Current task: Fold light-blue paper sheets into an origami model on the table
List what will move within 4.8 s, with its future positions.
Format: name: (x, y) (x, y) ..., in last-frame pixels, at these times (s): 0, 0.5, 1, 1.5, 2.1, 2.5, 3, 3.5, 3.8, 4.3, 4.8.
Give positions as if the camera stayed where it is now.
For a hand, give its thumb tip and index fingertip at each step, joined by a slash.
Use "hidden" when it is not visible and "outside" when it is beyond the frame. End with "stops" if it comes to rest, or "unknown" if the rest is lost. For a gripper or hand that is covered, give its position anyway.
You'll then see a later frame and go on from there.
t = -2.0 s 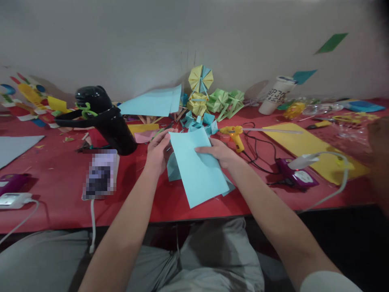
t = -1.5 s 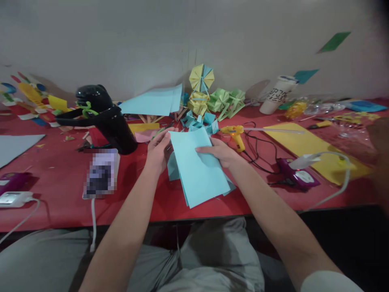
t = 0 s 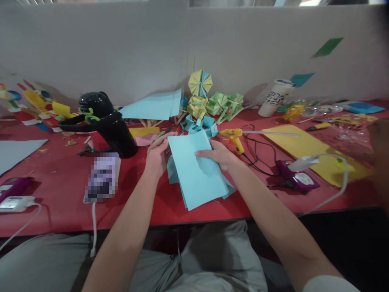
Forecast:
right hand: (194, 154)/(195, 145) (195, 154)/(196, 143) (195, 153)/(196, 143) (195, 153)/(196, 143) (195, 152)/(196, 143) (195, 152)/(196, 143) (195, 152)/(196, 143) (195, 153)/(196, 143) (195, 153)/(196, 143) (199, 149)/(201, 150) (200, 141)/(205, 148)

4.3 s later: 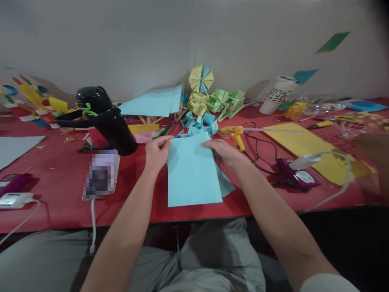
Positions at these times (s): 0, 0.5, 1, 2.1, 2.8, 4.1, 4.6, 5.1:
light-blue folded paper sheet: (193, 170) (191, 168) (191, 168) (196, 169) (191, 167) (188, 156) (186, 154) (184, 148)
left hand: (171, 141)/(174, 137) (171, 141)/(173, 137) (171, 140)/(173, 136) (174, 139)/(172, 138) (170, 139)/(169, 137) (161, 135)/(159, 133) (159, 134)/(156, 133) (155, 133)/(153, 132)
right hand: (199, 146)/(201, 147) (201, 138)/(205, 145) (204, 137)/(205, 140) (205, 135)/(206, 139) (203, 135)/(207, 144) (200, 143)/(208, 149) (200, 147)/(201, 146) (202, 144)/(202, 146)

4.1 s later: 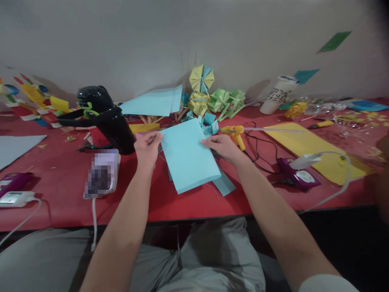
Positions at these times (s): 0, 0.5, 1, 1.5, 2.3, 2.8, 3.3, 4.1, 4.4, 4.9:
light-blue folded paper sheet: (189, 156) (187, 153) (185, 148) (183, 143) (186, 131) (190, 150) (194, 169) stops
left hand: (162, 134)/(160, 132) (160, 133)/(157, 132) (156, 132)/(154, 131) (152, 133)/(151, 131) (158, 144)/(159, 145) (167, 136)/(175, 146) (176, 143)/(173, 144) stops
right hand: (200, 142)/(209, 149) (201, 147)/(202, 145) (203, 143)/(203, 146) (205, 142)/(205, 146) (215, 138)/(215, 119) unknown

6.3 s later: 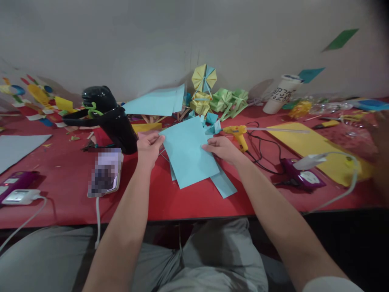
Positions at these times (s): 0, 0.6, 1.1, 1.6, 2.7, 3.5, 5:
light-blue folded paper sheet: (190, 152) (189, 145) (191, 145) (208, 186) (186, 170) (186, 173) (197, 152)
left hand: (165, 136)/(164, 135) (164, 135)/(161, 136) (160, 137)/(158, 137) (185, 150)/(186, 153) (177, 150)/(180, 151) (185, 152)/(188, 152) (178, 141)/(180, 133)
right hand: (200, 145)/(211, 150) (204, 139)/(213, 147) (209, 140)/(210, 144) (213, 160)/(214, 162) (216, 142)/(215, 146) (193, 151)/(190, 154) (213, 140)/(209, 143)

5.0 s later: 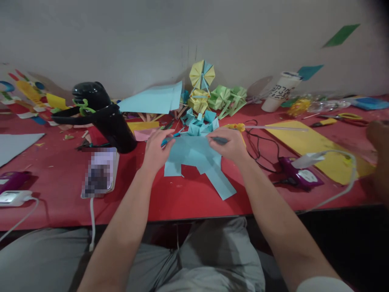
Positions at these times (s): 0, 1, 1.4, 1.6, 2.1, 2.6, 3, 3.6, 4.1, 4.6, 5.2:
light-blue folded paper sheet: (193, 152) (200, 168) (197, 172) (199, 176) (193, 176) (187, 170) (184, 165) (187, 167) (191, 135) (179, 138) (192, 155)
left hand: (174, 140)/(176, 132) (178, 148)/(178, 147) (181, 149)/(184, 149) (185, 151)/(188, 150) (182, 150)/(184, 153) (173, 147)/(176, 148) (168, 144)/(170, 144) (172, 144)/(175, 145) (173, 138)/(174, 143) (173, 136)/(168, 148) (182, 144)/(179, 146)
right hand: (210, 139)/(206, 142) (207, 144)/(207, 146) (193, 151)/(188, 151) (192, 152)/(188, 155) (195, 154)/(193, 156) (203, 153)/(202, 156) (213, 150)/(212, 152) (194, 149)/(191, 143) (211, 129)/(211, 132) (193, 142)/(189, 141) (197, 142)/(193, 143)

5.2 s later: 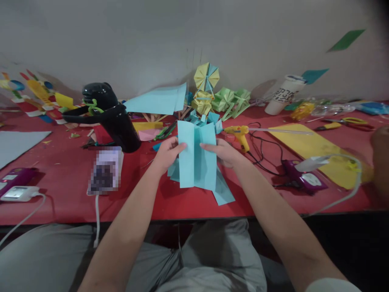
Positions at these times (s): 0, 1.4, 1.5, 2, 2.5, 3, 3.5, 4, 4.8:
light-blue folded paper sheet: (196, 155) (190, 171) (190, 171) (189, 170) (190, 172) (189, 170) (185, 167) stops
left hand: (187, 144)/(183, 146) (183, 154)/(184, 150) (183, 154)/(185, 148) (180, 151)/(183, 147) (181, 151)/(183, 149) (181, 152)/(183, 147) (182, 161)/(178, 153) (174, 153)/(177, 149) (173, 153)/(177, 149)
right hand: (201, 143)/(198, 144) (206, 151)/(205, 151) (207, 146)/(209, 147) (212, 144)/(217, 148) (213, 150)/(218, 155) (212, 148)/(225, 153) (210, 143)/(222, 148) (210, 147)/(220, 152) (211, 148)/(224, 155)

